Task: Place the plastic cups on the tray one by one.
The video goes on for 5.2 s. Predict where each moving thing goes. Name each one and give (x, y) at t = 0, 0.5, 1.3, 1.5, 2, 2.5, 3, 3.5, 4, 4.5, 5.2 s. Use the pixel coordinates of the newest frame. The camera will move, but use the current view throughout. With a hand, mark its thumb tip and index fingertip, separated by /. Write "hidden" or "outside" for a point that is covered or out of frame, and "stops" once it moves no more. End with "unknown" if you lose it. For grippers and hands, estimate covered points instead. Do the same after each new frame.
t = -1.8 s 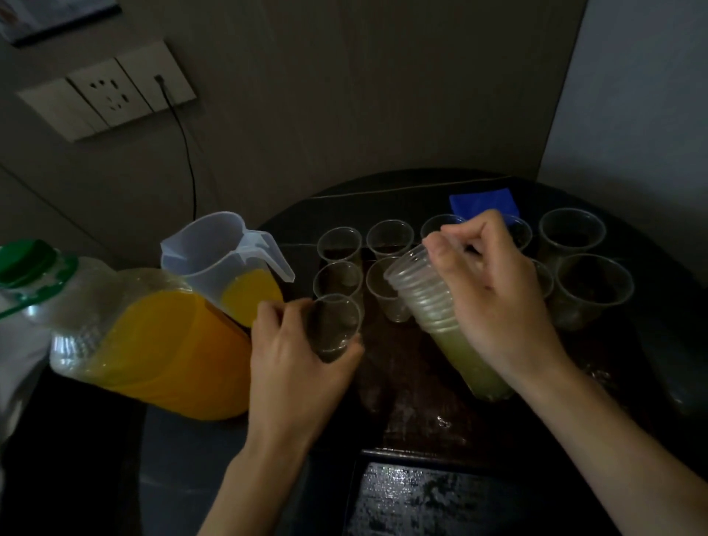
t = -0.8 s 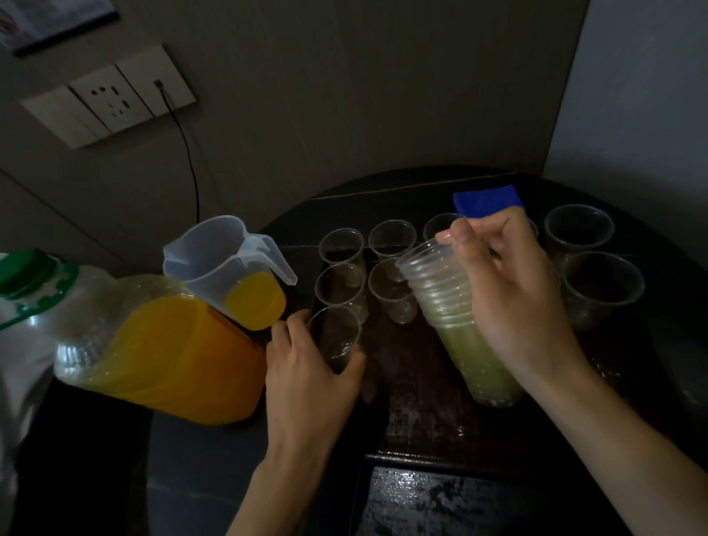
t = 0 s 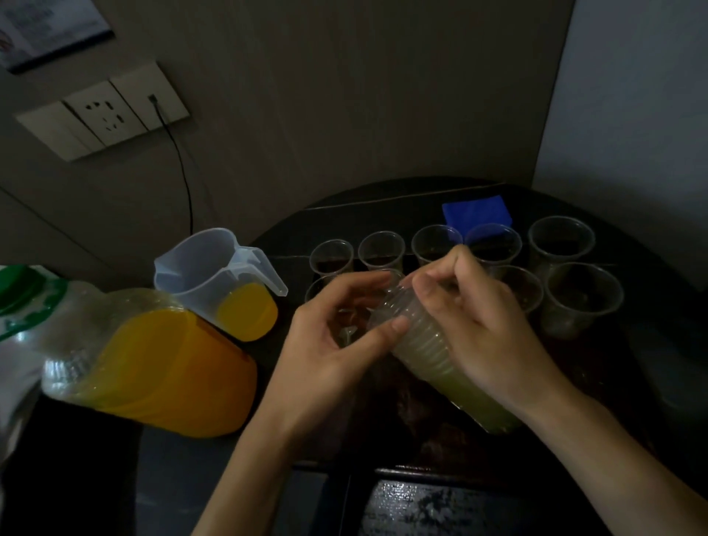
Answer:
stack of clear plastic cups: (445, 356) (479, 355) (508, 325) (506, 326) (500, 328) (495, 337) (527, 341) (596, 311) stops
clear plastic cup: hidden (376, 280) (391, 342) (388, 346) stops
clear plastic cup: hidden hidden hidden hidden hidden hidden (443, 266) (454, 335) (462, 352) (453, 349) (452, 357)
left hand: (404, 321)/(396, 277) (351, 281)/(328, 242) (424, 358)/(376, 315) (418, 362)/(375, 317) (426, 370)/(379, 317) (413, 284)/(420, 252) (448, 248)/(427, 199) (497, 359)/(456, 278) (505, 376)/(458, 300) (496, 370)/(445, 311) (507, 333)/(470, 293)
right hand: (421, 281)/(415, 287) (440, 272)/(441, 285) (499, 232)/(490, 250) (502, 231)/(488, 249) (490, 239)/(482, 257) (487, 239)/(473, 263) (500, 241)/(489, 269) (617, 189)/(577, 231) (617, 186)/(582, 230) (611, 186)/(570, 230) (619, 186)/(587, 227)

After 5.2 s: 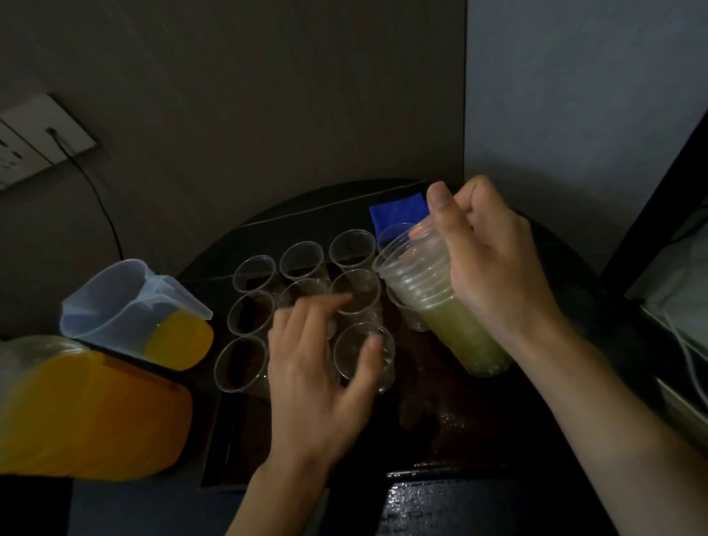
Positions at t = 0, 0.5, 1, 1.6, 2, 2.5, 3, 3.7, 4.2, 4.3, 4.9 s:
stack of clear plastic cups: (445, 303) (474, 309) (530, 283) (525, 280) (522, 281) (523, 294) (521, 309) (561, 303) (612, 273) (607, 272) (588, 273)
clear plastic cup: hidden hidden (427, 307) (435, 346) (433, 346) (441, 347) stops
clear plastic cup: hidden hidden hidden hidden hidden hidden hidden hidden (498, 274) (509, 293) (502, 336)
left hand: (382, 331)/(359, 297) (434, 261)/(396, 203) (446, 336)/(400, 255) (469, 374)/(426, 310) (473, 382)/(424, 314) (499, 272)/(457, 229) (538, 254)/(484, 226) (519, 215)/(490, 241) (542, 280)/(476, 235) (560, 309)/(489, 253) (551, 358)/(485, 309)
right hand: (439, 187)/(439, 224) (439, 199)/(444, 239) (550, 141)/(505, 195) (552, 138)/(507, 192) (544, 142)/(498, 196) (548, 144)/(488, 199) (521, 196)/(490, 214) (551, 211)/(518, 231) (632, 158)/(612, 200) (633, 157)/(613, 199) (604, 160)/(590, 201)

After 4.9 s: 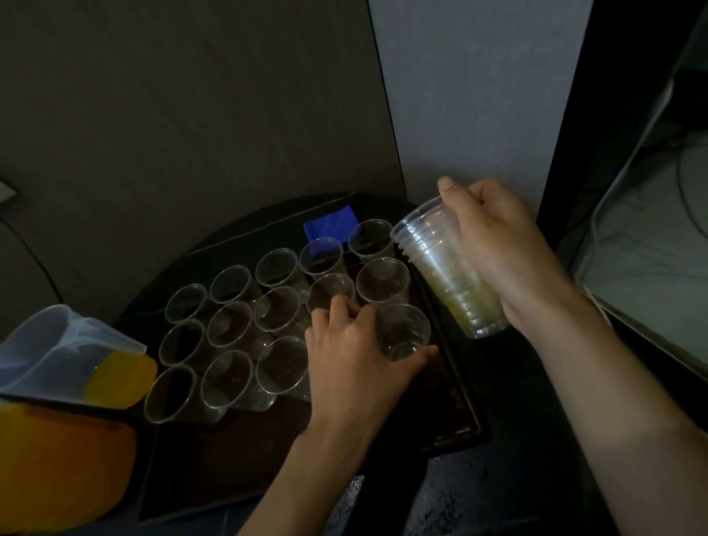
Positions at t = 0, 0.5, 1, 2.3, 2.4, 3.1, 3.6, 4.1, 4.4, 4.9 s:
stack of clear plastic cups: (451, 269) (447, 269) (440, 275) (203, 417) (196, 422) (199, 423) (201, 423) (202, 423) (211, 471) outside
clear plastic cup: hidden hidden hidden (29, 469) (63, 472) (140, 469) (143, 468) (116, 483) stops
left hand: (437, 347)/(388, 310) (441, 355)/(386, 313) (442, 364)/(386, 312) (68, 462)/(29, 410) (111, 474)/(64, 415) (182, 485)/(145, 421) (182, 477)/(154, 424) (133, 445)/(134, 415) (167, 453)/(174, 399) (146, 491)/(150, 414)
right hand: (444, 172)/(445, 206) (439, 174)/(443, 209) (428, 176)/(437, 215) (137, 349)/(182, 350) (133, 357)/(178, 359) (141, 359)/(181, 365) (138, 364)/(183, 364) (139, 362)/(190, 359) (142, 418)/(191, 403) (106, 489)/(191, 439)

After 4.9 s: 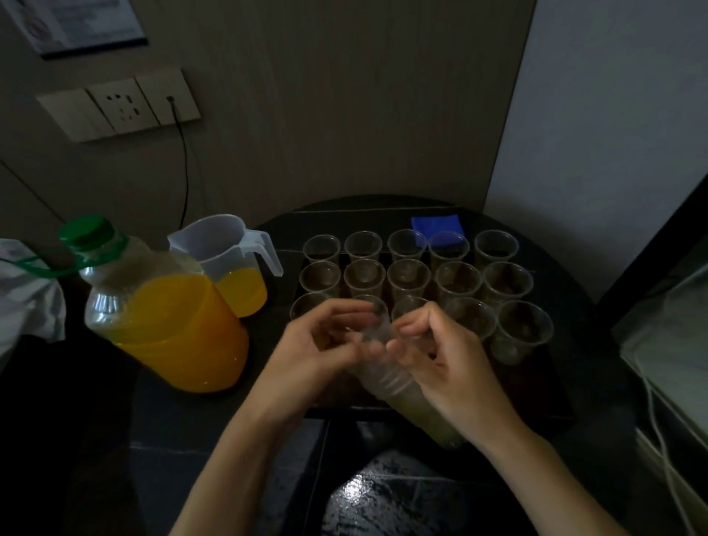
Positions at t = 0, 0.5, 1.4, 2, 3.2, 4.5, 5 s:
stack of clear plastic cups: (409, 390) (458, 357) (467, 349) (497, 378) (555, 370) (544, 371) (561, 376)
clear plastic cup: hidden (350, 344) (361, 366) (353, 364) stops
clear plastic cup: hidden hidden hidden hidden (464, 313) (469, 382) (469, 382)
left hand: (384, 353)/(376, 307) (381, 372)/(359, 307) (396, 396)/(373, 331) (476, 361)/(459, 317) (453, 332)/(410, 269) (478, 401)/(432, 328) (521, 340)/(508, 307)
right hand: (389, 335)/(397, 334) (460, 294)/(455, 300) (477, 290)/(478, 287) (497, 311)/(489, 313) (566, 315)/(552, 309) (551, 320)/(542, 312) (545, 331)/(544, 324)

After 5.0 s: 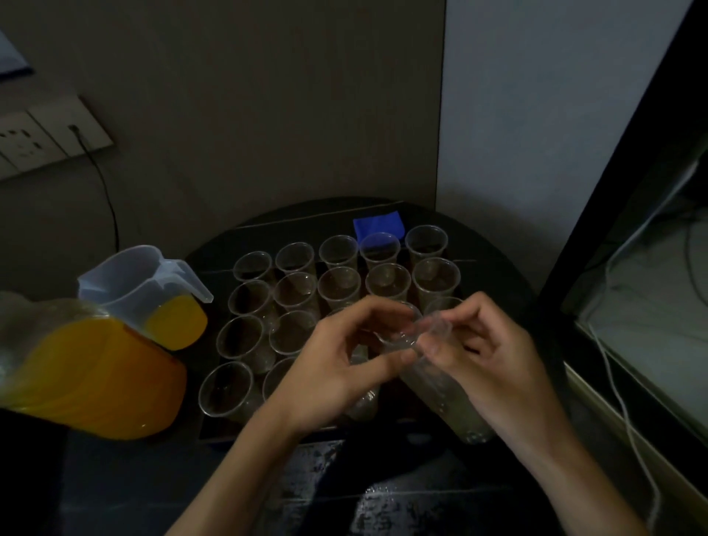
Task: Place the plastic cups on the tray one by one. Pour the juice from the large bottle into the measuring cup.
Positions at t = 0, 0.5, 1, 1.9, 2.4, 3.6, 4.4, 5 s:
clear plastic cup: hidden (404, 324) (424, 373) (411, 376) (412, 377) hidden hidden hidden
clear plastic cup: hidden (500, 356) (500, 357) (469, 372) (463, 371) (481, 362) stops
left hand: (413, 352)/(410, 314) (414, 347)/(390, 285) (454, 401)/(410, 341) (439, 398)/(392, 338) (445, 405)/(394, 343) (47, 429)/(139, 292) outside (107, 391)/outside
right hand: (426, 342)/(436, 331) (506, 355)/(501, 290) (483, 387)/(500, 313) (451, 401)/(469, 343) (449, 404)/(474, 324) (99, 266)/(200, 148) outside outside

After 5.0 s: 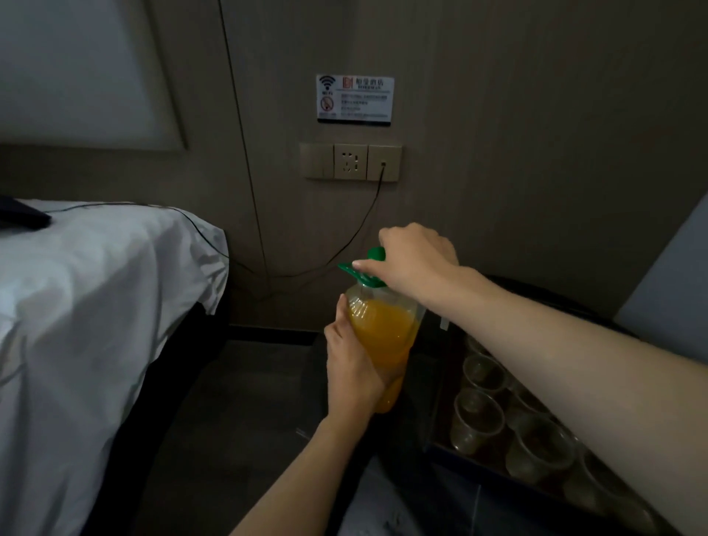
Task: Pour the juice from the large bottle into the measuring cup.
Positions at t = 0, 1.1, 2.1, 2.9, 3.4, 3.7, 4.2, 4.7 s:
large orange juice bottle: (382, 335) (379, 336) (378, 334) (376, 331) (374, 332) (377, 332) (373, 335) (355, 320)
green bottle cap: (377, 255) (383, 259) (436, 297) (407, 482) (413, 480) stops
left hand: (412, 366)/(340, 293) (407, 369)/(342, 292) (402, 371)/(340, 295) (400, 370)/(339, 295) (400, 370)/(339, 296) (408, 367)/(318, 306) (404, 364)/(351, 340) (369, 352)/(323, 310)
right hand: (353, 261)/(385, 256) (393, 271)/(349, 256) (417, 299)/(439, 279) (394, 490)/(401, 461) (407, 492)/(409, 446) (402, 382)/(414, 371) (331, 267)/(350, 274) (362, 205)/(363, 231)

